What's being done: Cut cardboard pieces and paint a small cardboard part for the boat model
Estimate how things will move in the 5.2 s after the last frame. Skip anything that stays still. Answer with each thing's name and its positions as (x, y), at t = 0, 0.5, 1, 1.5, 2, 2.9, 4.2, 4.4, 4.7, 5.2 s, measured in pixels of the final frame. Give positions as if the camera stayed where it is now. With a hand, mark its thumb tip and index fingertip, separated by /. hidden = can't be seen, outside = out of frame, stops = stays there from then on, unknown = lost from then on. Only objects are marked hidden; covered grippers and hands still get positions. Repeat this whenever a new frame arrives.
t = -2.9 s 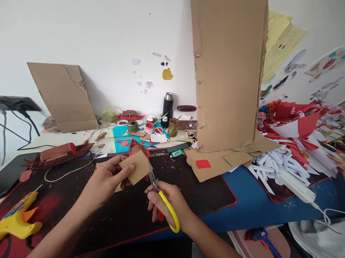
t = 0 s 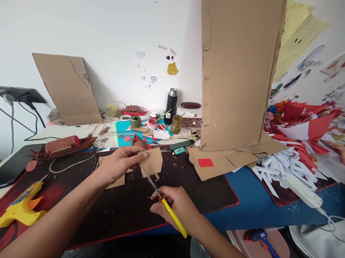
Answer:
red and yellow handled scissors: (160, 196) (160, 195) (159, 196) (158, 199) (157, 200) (177, 180) (186, 179) stops
small cardboard piece: (151, 162) (152, 163) (152, 164) (151, 167) (150, 167) hidden (149, 160) (146, 159) stops
left hand: (151, 154)/(144, 163) (151, 155)/(147, 163) (152, 156)/(150, 161) (151, 159)/(148, 165) (150, 160)/(147, 166) unknown
right hand: (143, 212)/(151, 203) (145, 205)/(153, 206) (146, 204)/(153, 206) (146, 205)/(155, 210) (150, 204)/(160, 211) (171, 186)/(178, 181) (158, 156)/(157, 158) (155, 154)/(154, 157) (154, 154)/(153, 156) (154, 154)/(151, 156)

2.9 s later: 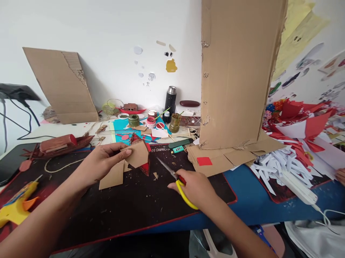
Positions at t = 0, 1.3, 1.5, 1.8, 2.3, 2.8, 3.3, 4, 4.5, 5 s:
red and yellow handled scissors: (176, 178) (185, 178) stops
right hand: (170, 185)/(177, 180) (157, 155)/(155, 157) (154, 153)/(153, 156) (152, 153)/(151, 155) (153, 152)/(150, 154) (151, 153)/(148, 154) (148, 157)/(147, 152) (150, 157)/(154, 161) (154, 156)/(154, 163) (149, 156)/(154, 161)

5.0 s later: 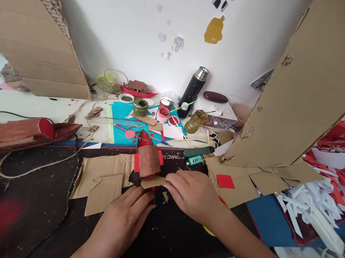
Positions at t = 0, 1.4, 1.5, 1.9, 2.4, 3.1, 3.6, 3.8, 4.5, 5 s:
small cardboard piece: (153, 182) (149, 180) (149, 179) (150, 176) (151, 182) (149, 182) (150, 181) (150, 180) (150, 176) (150, 175)
right hand: (166, 181)/(168, 184) (161, 178)/(158, 178) (160, 178)/(158, 177) (158, 175)/(161, 176) (164, 181)/(164, 186) (164, 180)/(162, 186) (167, 177)/(164, 185) (166, 176)/(164, 186) (161, 175)/(162, 179) (158, 173)/(159, 174)

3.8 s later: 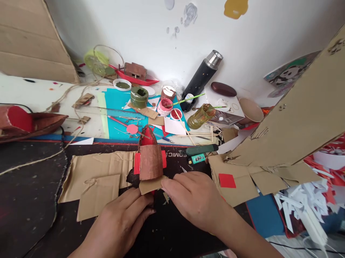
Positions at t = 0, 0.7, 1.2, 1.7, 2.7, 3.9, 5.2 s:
red and yellow handled scissors: (202, 196) (202, 196) (202, 196) (202, 196) (202, 196) (204, 199) outside
small cardboard piece: (151, 186) (151, 179) (151, 178) (159, 193) (180, 207) hidden outside
right hand: (170, 182)/(167, 191) (163, 179)/(164, 182) (160, 176)/(160, 176) (172, 195)/(173, 195) (195, 214)/(194, 208) (204, 211)/(201, 196) outside

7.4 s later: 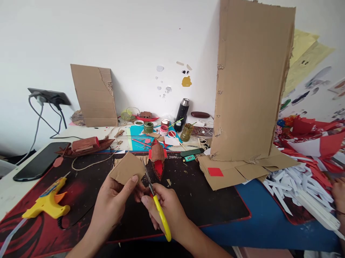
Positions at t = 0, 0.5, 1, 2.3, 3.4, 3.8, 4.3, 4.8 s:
red and yellow handled scissors: (154, 193) (153, 194) (154, 194) (152, 197) (164, 182) (164, 185) (169, 175) (161, 181)
small cardboard piece: (128, 171) (128, 171) (115, 171) (124, 172) (131, 176) (142, 183) (144, 182) (130, 162)
left hand: (142, 174)/(135, 176) (142, 174)/(136, 178) (126, 172)/(124, 176) (135, 179)/(125, 180) (143, 181)/(139, 190) (137, 174)/(140, 167) (144, 180)/(139, 182) (127, 161)/(122, 161)
right hand: (139, 197)/(140, 201) (139, 199)/(142, 201) (136, 199)/(144, 203) (133, 210)/(141, 203) (151, 182)/(151, 187) (145, 190)/(154, 192) (158, 175)/(158, 181) (154, 183)/(148, 184)

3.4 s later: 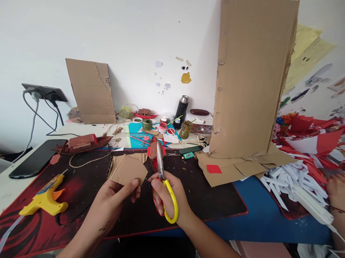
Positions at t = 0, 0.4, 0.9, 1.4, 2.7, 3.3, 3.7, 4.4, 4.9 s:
red and yellow handled scissors: (163, 179) (163, 182) (168, 172) (160, 178) (155, 184) (155, 184) (155, 184) (154, 186) (151, 188)
small cardboard piece: (129, 173) (140, 180) (142, 179) (128, 159) (132, 166) (132, 166) (133, 167) (132, 170) (127, 173)
left hand: (142, 178)/(138, 187) (135, 171)/(138, 164) (142, 177)/(137, 179) (125, 158)/(120, 159) (130, 164)/(123, 163) (130, 164)/(123, 164) (133, 166)/(126, 165) (132, 169)/(124, 168) (124, 171)/(117, 171)
right hand: (150, 179)/(149, 184) (143, 187)/(153, 189) (156, 172)/(157, 178) (153, 180)/(146, 181) (138, 188)/(146, 193) (138, 187)/(147, 193) (140, 185)/(148, 193) (139, 189)/(147, 194) (133, 194)/(143, 200)

